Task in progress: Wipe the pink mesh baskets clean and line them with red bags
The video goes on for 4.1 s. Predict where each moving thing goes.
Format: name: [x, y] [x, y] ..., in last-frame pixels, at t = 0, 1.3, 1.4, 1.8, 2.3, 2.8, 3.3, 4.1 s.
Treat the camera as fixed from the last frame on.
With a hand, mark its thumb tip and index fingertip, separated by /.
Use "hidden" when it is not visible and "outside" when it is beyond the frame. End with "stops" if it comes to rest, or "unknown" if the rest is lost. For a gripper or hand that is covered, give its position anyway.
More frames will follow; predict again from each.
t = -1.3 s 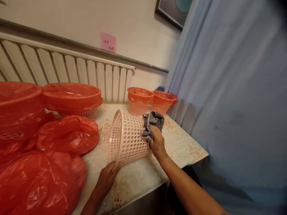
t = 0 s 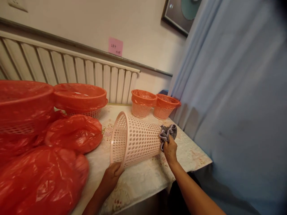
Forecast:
gray cloth with lilac trim: [168, 134] [161, 135] [154, 137] [141, 133] [165, 135] [138, 140] [165, 136] [123, 116]
right hand: [166, 140]/[164, 133] [159, 146]/[155, 135] [153, 152]/[148, 139] [144, 151]/[136, 138] [161, 143]/[159, 134] [141, 163]/[131, 149] [162, 144]/[160, 135] [123, 127]/[117, 121]

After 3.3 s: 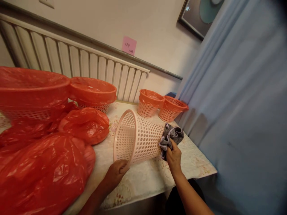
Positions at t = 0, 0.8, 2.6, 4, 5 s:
unlined pink mesh basket: [139, 137] [138, 139] hidden [162, 158] [150, 149]
gray cloth with lilac trim: [171, 138] [134, 113] [145, 152] [161, 158] [166, 139]
right hand: [168, 146]/[166, 136] [132, 123]/[127, 117] [141, 181]/[138, 161] [164, 189]/[155, 170] [166, 157]/[160, 143]

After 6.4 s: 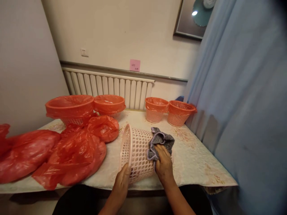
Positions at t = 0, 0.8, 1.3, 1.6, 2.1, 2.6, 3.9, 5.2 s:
unlined pink mesh basket: [143, 153] [142, 151] [142, 149] [144, 146] [143, 146] [143, 144] [142, 146] [149, 157]
gray cloth with lilac trim: [161, 143] [167, 145] [167, 145] [146, 148] [155, 141] [162, 146] [156, 152] [141, 149]
left hand: [131, 165]/[137, 164] [129, 172]/[135, 165] [129, 170]/[135, 167] [129, 166]/[134, 164] [128, 159]/[133, 160] [131, 154]/[137, 157] [136, 163]/[140, 164] [137, 148]/[137, 150]
right hand: [159, 159]/[154, 146] [165, 159]/[160, 147] [165, 160]/[160, 147] [147, 168]/[139, 155] [155, 159]/[149, 148] [159, 158]/[156, 148] [154, 164]/[150, 155] [142, 171]/[132, 158]

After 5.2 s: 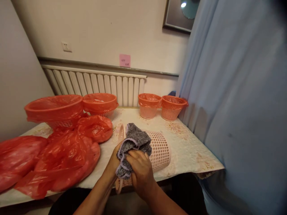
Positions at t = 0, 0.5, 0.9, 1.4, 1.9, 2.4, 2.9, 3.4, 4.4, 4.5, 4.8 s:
unlined pink mesh basket: [143, 153] [142, 151] [141, 150] [139, 148] stops
gray cloth with lilac trim: [134, 146] [136, 143] [145, 139] [167, 140] [136, 146] [168, 144] [132, 150] [135, 150] [135, 146] [132, 146] [138, 145]
right hand: [136, 168]/[125, 157] [137, 164]/[127, 151] [146, 157]/[138, 146] [163, 152]/[159, 142] [138, 168]/[129, 159] [165, 155]/[161, 146] [133, 175]/[123, 164] [137, 171]/[127, 161] [137, 168]/[129, 157] [134, 170]/[124, 158] [141, 167]/[131, 155]

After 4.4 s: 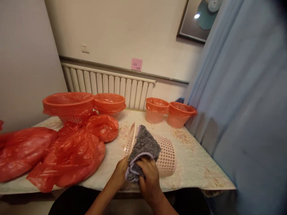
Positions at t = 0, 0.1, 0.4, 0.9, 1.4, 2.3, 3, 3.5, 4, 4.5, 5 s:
gray cloth with lilac trim: [143, 150] [141, 150] [146, 149] [176, 153] [140, 152] [158, 149] [165, 146] [163, 148] [157, 149] [179, 150] [146, 147]
left hand: [132, 157]/[138, 160] [132, 157]/[138, 158] [130, 164]/[135, 160] [131, 163]/[137, 160] [131, 165]/[136, 164] [132, 154]/[138, 158] [133, 161]/[139, 158] [137, 161]/[142, 158] [136, 162]/[142, 167] [136, 156]/[139, 166] [133, 157]/[139, 157]
right hand: [145, 174]/[137, 161] [141, 176]/[133, 162] [148, 173]/[139, 159] [173, 165]/[170, 154] [144, 176]/[133, 162] [157, 169]/[151, 156] [163, 163]/[158, 153] [162, 162]/[156, 151] [159, 169]/[151, 157] [175, 161]/[171, 151] [145, 171]/[136, 160]

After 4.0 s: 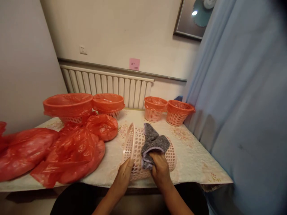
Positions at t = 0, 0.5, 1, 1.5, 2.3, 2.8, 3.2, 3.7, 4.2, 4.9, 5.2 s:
unlined pink mesh basket: [148, 152] [147, 151] [149, 149] [149, 146] [147, 145] [148, 145] [149, 145] [148, 143] [147, 143] [149, 149] [148, 148]
gray cloth with lilac trim: [154, 145] [175, 146] [143, 144] [150, 141] [172, 144] [141, 137] [142, 136] [168, 141] [165, 142] [144, 137] [163, 141]
left hand: [133, 158]/[139, 163] [133, 153]/[137, 162] [131, 153]/[137, 154] [132, 159]/[137, 156] [131, 153]/[137, 155] [130, 152]/[134, 155] [128, 155]/[133, 155] [129, 152]/[134, 151] [130, 151]/[135, 155] [130, 148]/[135, 150] [131, 147]/[136, 152]
right hand: [156, 164]/[148, 154] [171, 157]/[168, 148] [143, 166]/[134, 156] [151, 159]/[143, 149] [167, 154]/[164, 145] [138, 154]/[131, 145] [140, 153]/[133, 143] [164, 153]/[160, 145] [161, 152]/[158, 144] [145, 154]/[136, 145] [160, 155]/[155, 145]

